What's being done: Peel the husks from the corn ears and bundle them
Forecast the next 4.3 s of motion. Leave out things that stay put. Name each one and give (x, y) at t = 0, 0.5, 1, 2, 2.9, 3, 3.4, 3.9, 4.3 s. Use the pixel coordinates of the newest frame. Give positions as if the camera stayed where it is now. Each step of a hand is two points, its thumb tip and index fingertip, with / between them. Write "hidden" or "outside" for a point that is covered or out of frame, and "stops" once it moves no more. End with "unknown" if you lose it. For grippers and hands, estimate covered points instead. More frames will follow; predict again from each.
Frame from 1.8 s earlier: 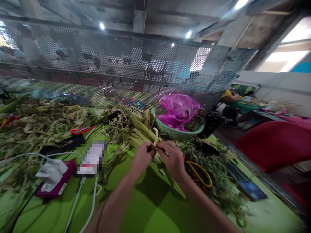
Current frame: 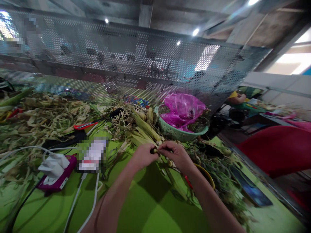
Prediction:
left hand: (156, 155)/(155, 157) (157, 157)/(156, 158) (159, 153)/(158, 155) (153, 139)/(150, 139) (158, 141)/(155, 142) (158, 141)/(156, 144) (160, 143)/(159, 144) (168, 154)/(165, 156) (169, 158)/(167, 162)
right hand: (158, 150)/(158, 151) (160, 152)/(156, 152) (164, 147)/(162, 143) (152, 148)/(152, 148) (158, 145)/(159, 147) (160, 145)/(161, 149) (163, 143)/(162, 145) (166, 142)/(167, 138) (163, 144)/(163, 146)

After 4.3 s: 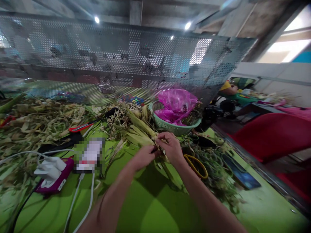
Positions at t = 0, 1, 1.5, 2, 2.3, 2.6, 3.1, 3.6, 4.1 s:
left hand: (162, 152)/(161, 156) (153, 137)/(155, 141) (150, 135)/(151, 137) (148, 135)/(148, 140) (148, 134)/(147, 139) (149, 135)/(149, 141) (155, 141)/(150, 146) (151, 136)/(151, 138) (152, 138)/(150, 138)

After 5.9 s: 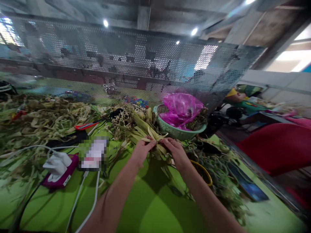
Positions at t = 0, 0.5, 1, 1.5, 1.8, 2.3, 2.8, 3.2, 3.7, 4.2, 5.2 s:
left hand: (158, 141)/(154, 142) (152, 142)/(151, 141) (155, 143)/(154, 144) (158, 142)/(158, 142) (156, 140)/(154, 140) (160, 144)/(156, 144) (162, 143)/(158, 144) (159, 141)/(156, 142) (157, 140)/(153, 142) (155, 140)/(153, 142) (160, 148)/(163, 147)
right hand: (162, 141)/(161, 144) (156, 148)/(155, 145) (159, 145)/(159, 146) (162, 145)/(159, 146) (160, 148)/(153, 145) (162, 145)/(159, 145) (163, 142)/(165, 142) (160, 144)/(161, 147) (157, 147)/(156, 149) (159, 145)/(157, 143) (161, 142)/(163, 140)

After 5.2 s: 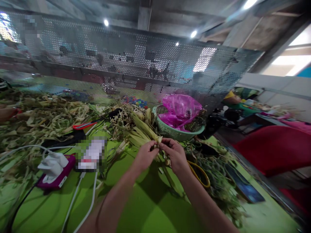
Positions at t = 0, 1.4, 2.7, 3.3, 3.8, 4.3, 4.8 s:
left hand: (159, 149)/(162, 148) (163, 150)/(156, 145) (161, 149)/(158, 146) (160, 149)/(158, 146) (159, 147)/(157, 144) (162, 149)/(160, 147) (160, 146)/(156, 143)
right hand: (160, 143)/(162, 141) (163, 147)/(163, 149) (163, 147)/(162, 149) (163, 147)/(162, 149) (162, 146)/(161, 148) (160, 146)/(162, 147) (161, 147)/(162, 145)

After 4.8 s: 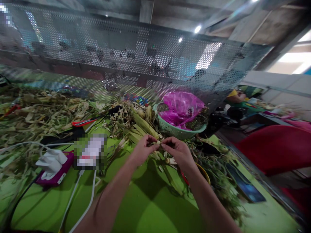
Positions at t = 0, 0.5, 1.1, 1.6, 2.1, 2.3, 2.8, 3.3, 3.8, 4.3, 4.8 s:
left hand: (161, 145)/(156, 142) (161, 145)/(156, 143) (162, 146)/(155, 143) (161, 146)/(155, 143) (156, 140)/(151, 140) (157, 142)/(152, 141) (155, 139)/(151, 142) (160, 141)/(157, 144) (163, 146)/(163, 149) (159, 153)/(161, 156) (165, 148)/(164, 149)
right hand: (162, 145)/(162, 144) (162, 144)/(161, 144) (163, 143)/(163, 141) (164, 144)/(160, 144) (162, 142)/(165, 143) (159, 144)/(161, 148) (162, 142)/(164, 146) (161, 142)/(163, 145) (167, 139)/(168, 142) (161, 144)/(161, 145) (165, 140)/(165, 141)

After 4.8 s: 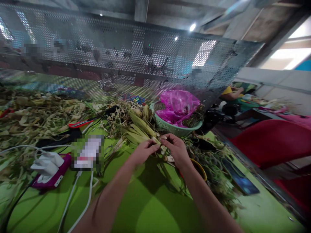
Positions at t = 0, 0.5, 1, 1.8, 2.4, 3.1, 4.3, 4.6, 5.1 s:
left hand: (162, 146)/(161, 147) (155, 140)/(154, 142) (152, 137)/(148, 136) (150, 136)/(149, 140) (154, 138)/(150, 144) (162, 146)/(159, 150) (155, 138)/(156, 138) (157, 140)/(158, 137) (153, 139)/(154, 140)
right hand: (161, 138)/(162, 139) (158, 140)/(158, 146) (156, 142)/(160, 144) (153, 146)/(157, 151) (157, 142)/(159, 147) (159, 140)/(159, 142) (156, 141)/(155, 141) (155, 142)/(155, 142) (156, 141)/(157, 143)

